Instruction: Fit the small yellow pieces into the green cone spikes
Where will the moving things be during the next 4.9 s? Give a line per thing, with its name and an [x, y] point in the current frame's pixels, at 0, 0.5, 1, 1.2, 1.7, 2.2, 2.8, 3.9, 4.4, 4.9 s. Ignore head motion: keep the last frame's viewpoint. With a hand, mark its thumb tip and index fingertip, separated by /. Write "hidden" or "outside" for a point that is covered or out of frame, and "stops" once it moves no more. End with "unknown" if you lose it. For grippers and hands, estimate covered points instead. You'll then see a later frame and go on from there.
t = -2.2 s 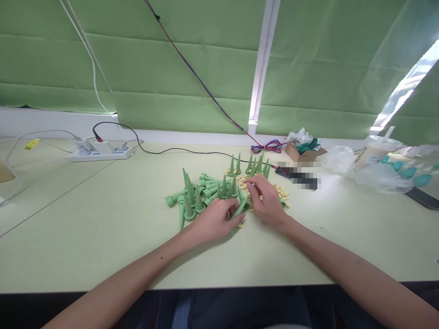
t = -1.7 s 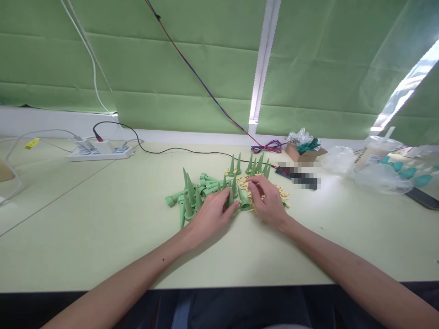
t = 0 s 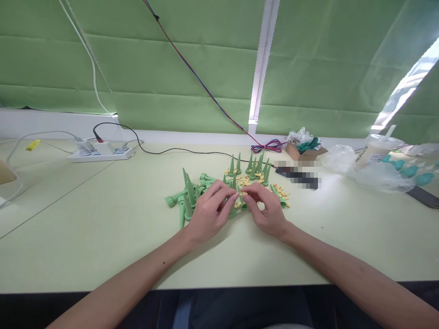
green cone spike: [232, 210] [232, 210] [231, 206] [233, 204] [226, 196] [222, 192] [224, 194] [227, 202] [230, 198] [231, 199]
left hand: [234, 196]/[238, 198] [229, 192]/[229, 188] [240, 205]/[237, 204] [237, 206]/[235, 210] [235, 195]/[234, 201] [231, 190]/[228, 194] [231, 191]/[229, 194] [238, 202]/[240, 198] [238, 201]/[241, 197] [239, 202]/[241, 203]
right hand: [246, 197]/[241, 195] [250, 192]/[245, 190] [251, 189]/[248, 188] [251, 189]/[247, 188] [249, 189]/[245, 189] [247, 193]/[245, 196] [241, 199]/[237, 200] [243, 196]/[239, 197] [243, 193]/[245, 201] [245, 192]/[256, 208]

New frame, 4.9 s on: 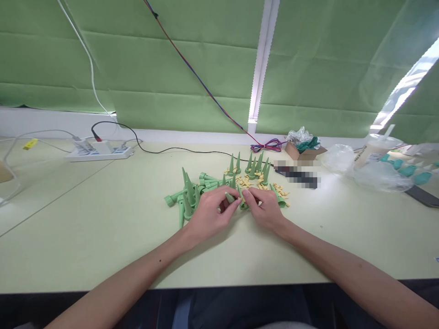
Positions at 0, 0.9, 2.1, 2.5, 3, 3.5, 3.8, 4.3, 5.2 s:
right hand: [244, 191]/[255, 207] [243, 193]/[246, 203] [242, 195]/[240, 200] [242, 194]/[251, 208] [242, 194]/[242, 201] [242, 192]/[249, 206] [242, 194]/[239, 199] [242, 194]/[245, 206] [241, 193]/[251, 209]

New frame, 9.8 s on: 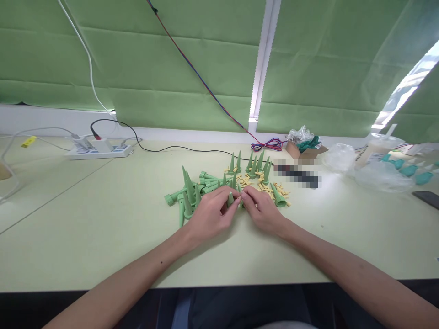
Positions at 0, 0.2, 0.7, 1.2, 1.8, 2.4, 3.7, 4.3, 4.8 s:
green cone spike: [230, 199] [231, 199] [232, 200] [229, 196] [233, 202] [237, 208] [233, 201] [228, 195] [233, 199]
left hand: [238, 201]/[238, 203] [238, 201]/[237, 205] [239, 203]/[238, 206] [240, 197]/[237, 201] [239, 205]/[241, 205] [233, 205]/[241, 205] [238, 203]/[243, 203] [239, 191]/[237, 198] [242, 202]/[239, 206]

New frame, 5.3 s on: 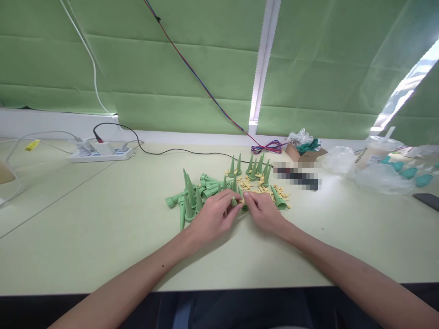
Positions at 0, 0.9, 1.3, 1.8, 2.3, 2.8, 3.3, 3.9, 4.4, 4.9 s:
green cone spike: [235, 202] [237, 203] [242, 198] [253, 191] [250, 170] [245, 168] stops
left hand: [240, 205]/[242, 207] [237, 214]/[245, 192] [241, 215]/[247, 191] [241, 209]/[244, 203] [240, 210]/[243, 209] [242, 210]/[243, 208] [241, 211]/[244, 210] [242, 211]/[244, 210] [242, 212]/[245, 211] [242, 215]/[243, 219]
right hand: [243, 194]/[254, 208] [239, 204]/[241, 207] [244, 202]/[250, 207] [258, 181]/[263, 188] [252, 165]/[252, 165] [249, 160]/[245, 163] [248, 162]/[244, 166] [249, 166]/[245, 170] [249, 161]/[245, 165] [245, 170]/[243, 172]

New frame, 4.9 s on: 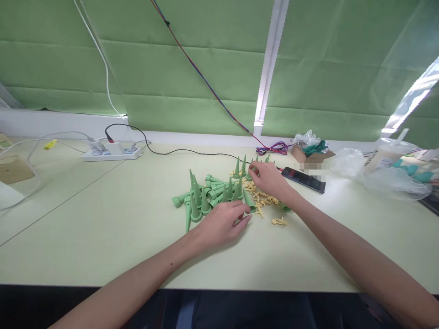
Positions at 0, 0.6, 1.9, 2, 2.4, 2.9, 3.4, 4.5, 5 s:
green cone spike: [250, 200] [247, 199] [250, 195] [251, 194] [251, 188] [243, 196] [242, 200] [244, 205] [245, 203]
left hand: [248, 217]/[249, 220] [249, 219]/[248, 227] [247, 211]/[243, 221] [247, 207]/[241, 219] [246, 196]/[243, 202] [246, 196]/[242, 202] [244, 198]/[238, 203] [244, 207]/[239, 215] [245, 206]/[238, 214]
right hand: [251, 171]/[248, 174] [244, 203]/[246, 197] [249, 199]/[247, 193] [250, 198]/[248, 192] [251, 198]/[251, 185] [244, 213]/[243, 192] [246, 208]/[244, 191] [261, 193]/[253, 188] [257, 191]/[248, 184]

